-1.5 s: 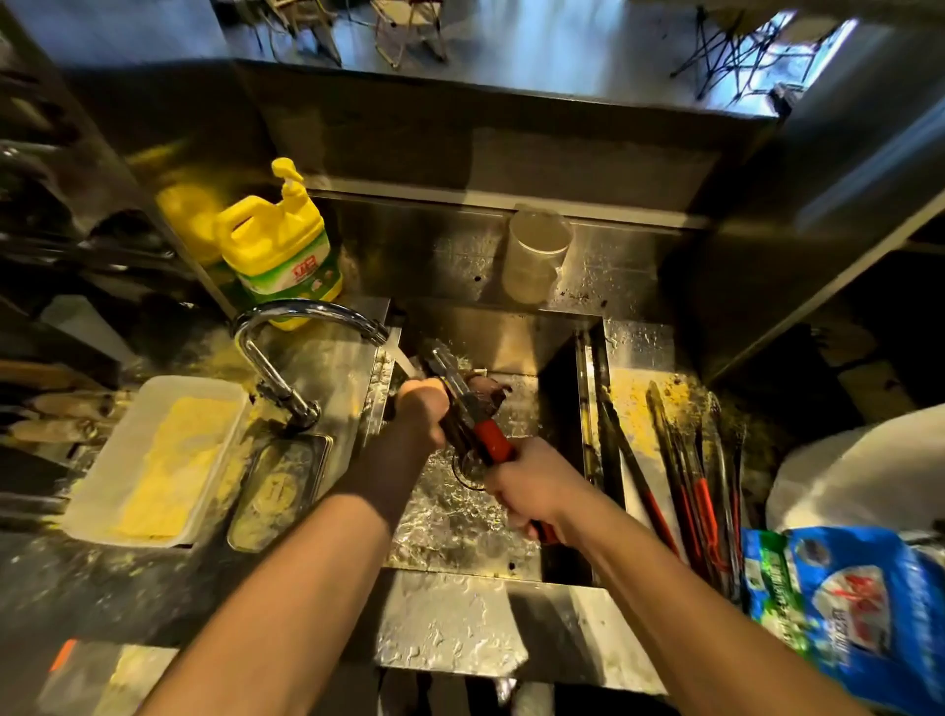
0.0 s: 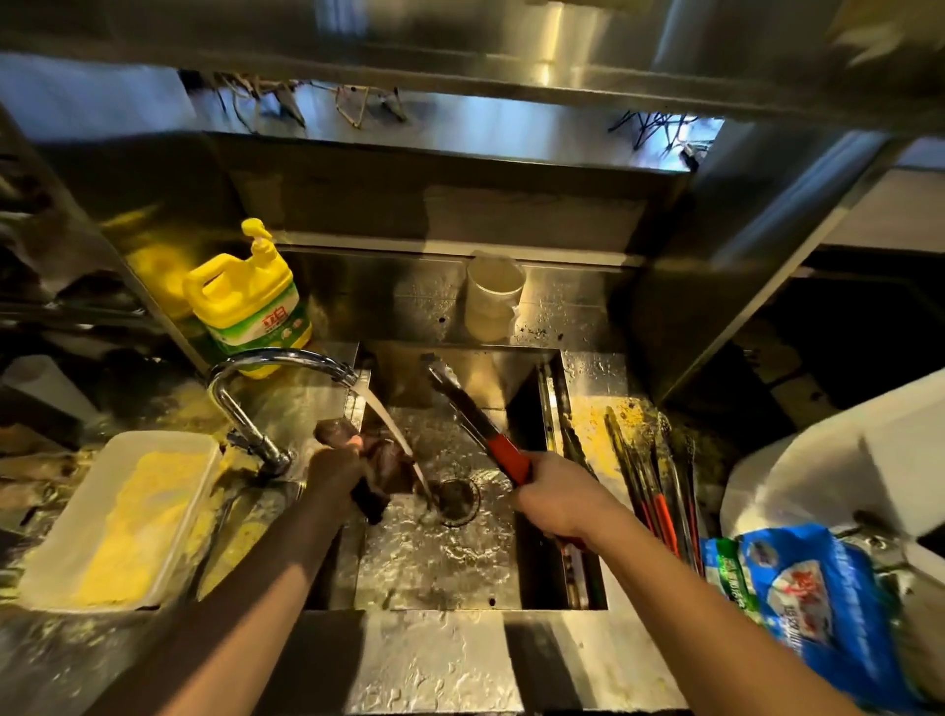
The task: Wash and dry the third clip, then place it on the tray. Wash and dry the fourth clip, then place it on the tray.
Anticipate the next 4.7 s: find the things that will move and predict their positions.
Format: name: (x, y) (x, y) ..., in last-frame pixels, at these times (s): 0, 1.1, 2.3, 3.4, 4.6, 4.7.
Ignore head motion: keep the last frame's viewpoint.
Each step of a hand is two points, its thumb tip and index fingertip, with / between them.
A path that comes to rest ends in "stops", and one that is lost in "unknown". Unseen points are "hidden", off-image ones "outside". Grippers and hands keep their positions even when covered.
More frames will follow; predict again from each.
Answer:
dark brown cloth: (372, 465) (797, 624) outside outside (646, 561) (645, 558)
red-handled steel tongs: (499, 447) outside outside hidden hidden hidden
left hand: (364, 441)/(360, 453) (821, 568)/(830, 578) outside outside (653, 516)/(627, 515) (648, 513)/(624, 516)
right hand: (515, 497)/(502, 479) outside outside outside (701, 540)/(704, 541) (695, 538)/(696, 540)

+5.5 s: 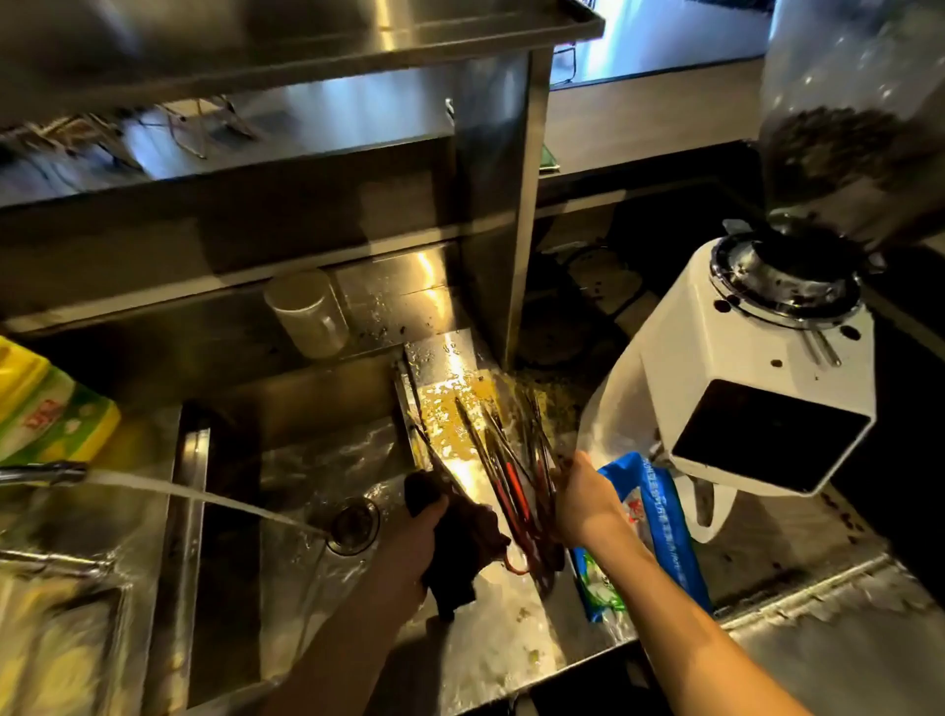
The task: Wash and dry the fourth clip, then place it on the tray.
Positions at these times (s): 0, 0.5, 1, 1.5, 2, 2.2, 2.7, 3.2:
dark brown cloth: (458, 539) (302, 542) (155, 532) (214, 507) (209, 515) (217, 500) (247, 489) (198, 506)
all-steel tongs with perforated tips: (543, 465) (355, 477) (135, 565) (146, 560) (151, 557) (152, 547) (154, 543) (224, 508)
left hand: (447, 498)/(452, 503) (269, 511)/(302, 521) (138, 501)/(168, 500) (199, 501)/(212, 491) (196, 489)/(205, 482) (197, 480)/(214, 467) (215, 485)/(228, 471) (140, 491)/(203, 477)
right hand: (552, 466)/(566, 466) (369, 516)/(350, 524) (175, 623)/(170, 630) (159, 606)/(170, 604) (170, 598)/(181, 599) (169, 589)/(178, 586) (174, 583)/(179, 587) (239, 565)/(270, 525)

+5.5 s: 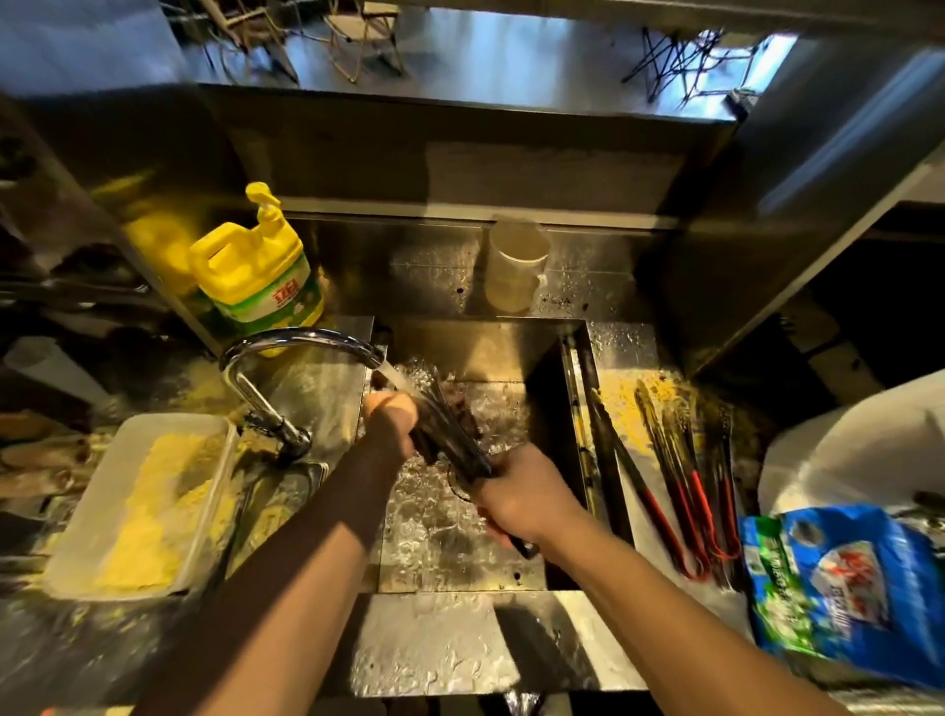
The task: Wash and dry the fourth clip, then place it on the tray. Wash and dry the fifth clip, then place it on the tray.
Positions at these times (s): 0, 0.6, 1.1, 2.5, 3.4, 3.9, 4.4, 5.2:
dark brown cloth: (436, 421) (423, 470) (605, 502) outside outside outside (823, 638) (640, 538)
all-steel tongs with perforated tips: (462, 450) (508, 419) (700, 434) outside outside outside outside hidden
left hand: (410, 400)/(419, 395) (413, 439)/(425, 443) (609, 459)/(612, 452) outside outside outside (837, 592)/(834, 583) (633, 491)/(636, 498)
right hand: (479, 496)/(479, 504) (527, 485)/(525, 494) (740, 531)/(721, 512) outside outside outside (941, 611)/(944, 629) (677, 514)/(672, 503)

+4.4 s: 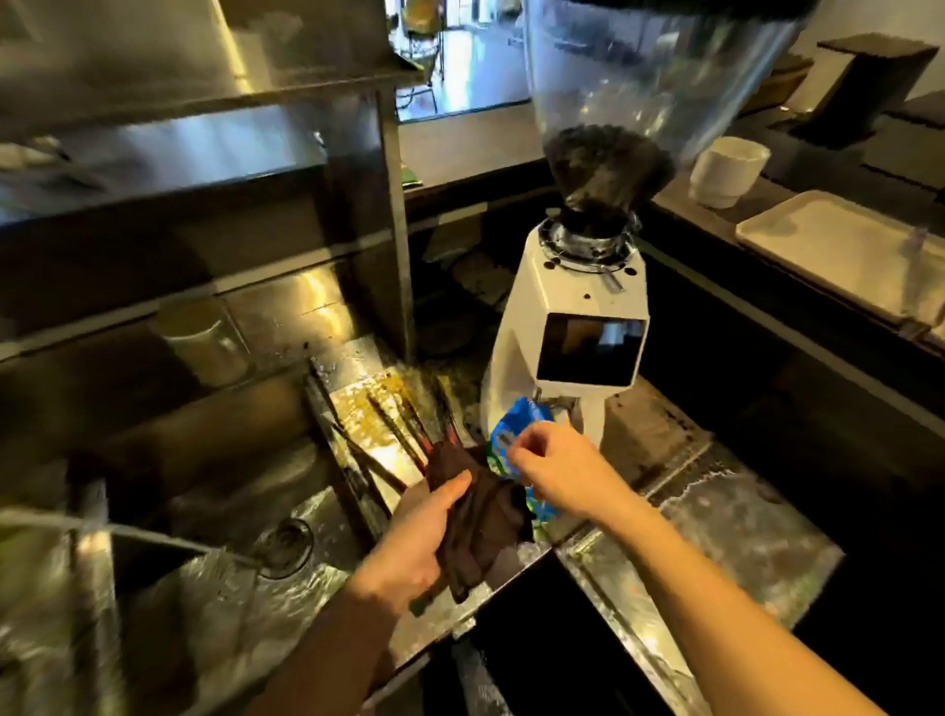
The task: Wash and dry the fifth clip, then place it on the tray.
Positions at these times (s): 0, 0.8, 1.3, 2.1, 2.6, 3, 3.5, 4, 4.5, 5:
dark brown cloth: (481, 517) (379, 521) (330, 532) (74, 551) (147, 524) (156, 521) (169, 512) (93, 548) (103, 548) (112, 527)
long red-handled steel tongs: (387, 450) (391, 459) (395, 446) (137, 548) (152, 538) (168, 532) (161, 545) (193, 548) (176, 523) (162, 544)
left hand: (471, 479)/(482, 472) (361, 486)/(365, 489) (306, 501)/(315, 503) (17, 529)/(81, 514) (122, 515)/(136, 508) (125, 505)/(133, 495) (138, 511)/(151, 505) (73, 529)/(98, 528) (38, 548)/(100, 517) (88, 520)/(127, 512)
right hand: (511, 454)/(516, 465) (410, 482)/(411, 474) (384, 464)/(403, 454) (123, 628)/(120, 607) (140, 612)/(139, 596) (154, 600)/(154, 590) (156, 599)/(149, 589) (187, 600)/(193, 591) (161, 577)/(160, 532) (158, 597)/(148, 587)

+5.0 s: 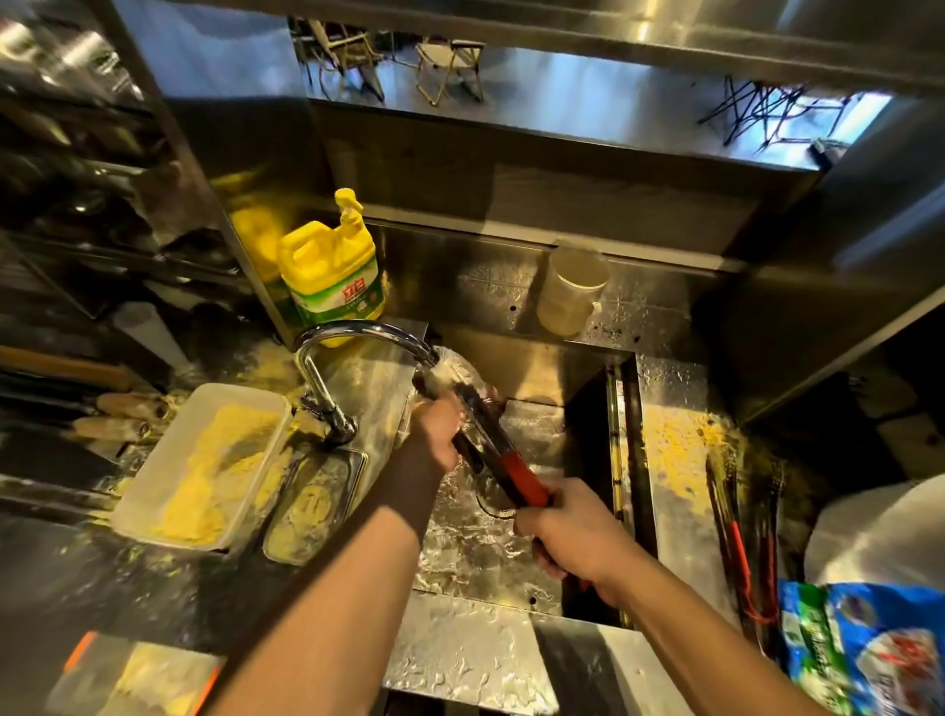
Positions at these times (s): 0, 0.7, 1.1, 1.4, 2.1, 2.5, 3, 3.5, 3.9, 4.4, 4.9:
dark brown cloth: (465, 413) (490, 432) (499, 425) (483, 415) (451, 422) (469, 451) (550, 477) (832, 632) outside outside outside
long red-handled steel tongs: (509, 465) (518, 444) (523, 448) (521, 450) (578, 444) (555, 423) (647, 470) outside hidden hidden hidden
left hand: (458, 398)/(476, 407) (490, 399)/(493, 401) (482, 394)/(488, 393) (480, 391)/(489, 391) (437, 392)/(433, 403) (456, 413)/(474, 424) (548, 434)/(554, 437) (848, 581)/(847, 585) outside outside outside
right hand: (513, 521)/(504, 503) (517, 504)/(515, 500) (520, 512)/(515, 503) (522, 505)/(524, 505) (584, 503)/(572, 494) (553, 469)/(550, 443) (636, 524)/(632, 490) outside outside outside outside

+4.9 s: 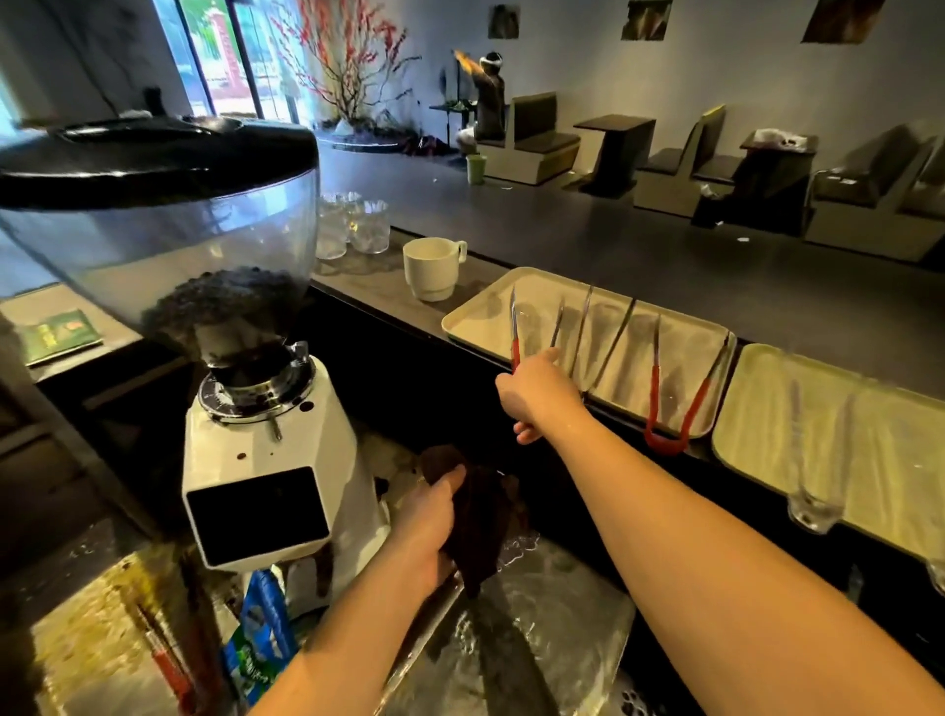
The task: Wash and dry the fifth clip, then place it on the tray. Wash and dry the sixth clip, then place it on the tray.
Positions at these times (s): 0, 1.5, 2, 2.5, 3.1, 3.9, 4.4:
dark brown cloth: (478, 520) outside outside outside outside outside outside
long red-handled steel tongs: (533, 347) (394, 384) hidden hidden hidden hidden hidden
short red-handled steel tongs: (174, 664) (174, 664) (171, 651) (183, 624) outside outside outside
left hand: (465, 468)/(474, 474) outside outside outside outside outside outside
right hand: (508, 380)/(554, 351) (200, 651)/(191, 672) (153, 698)/(178, 675) (161, 656)/(185, 623) outside outside outside

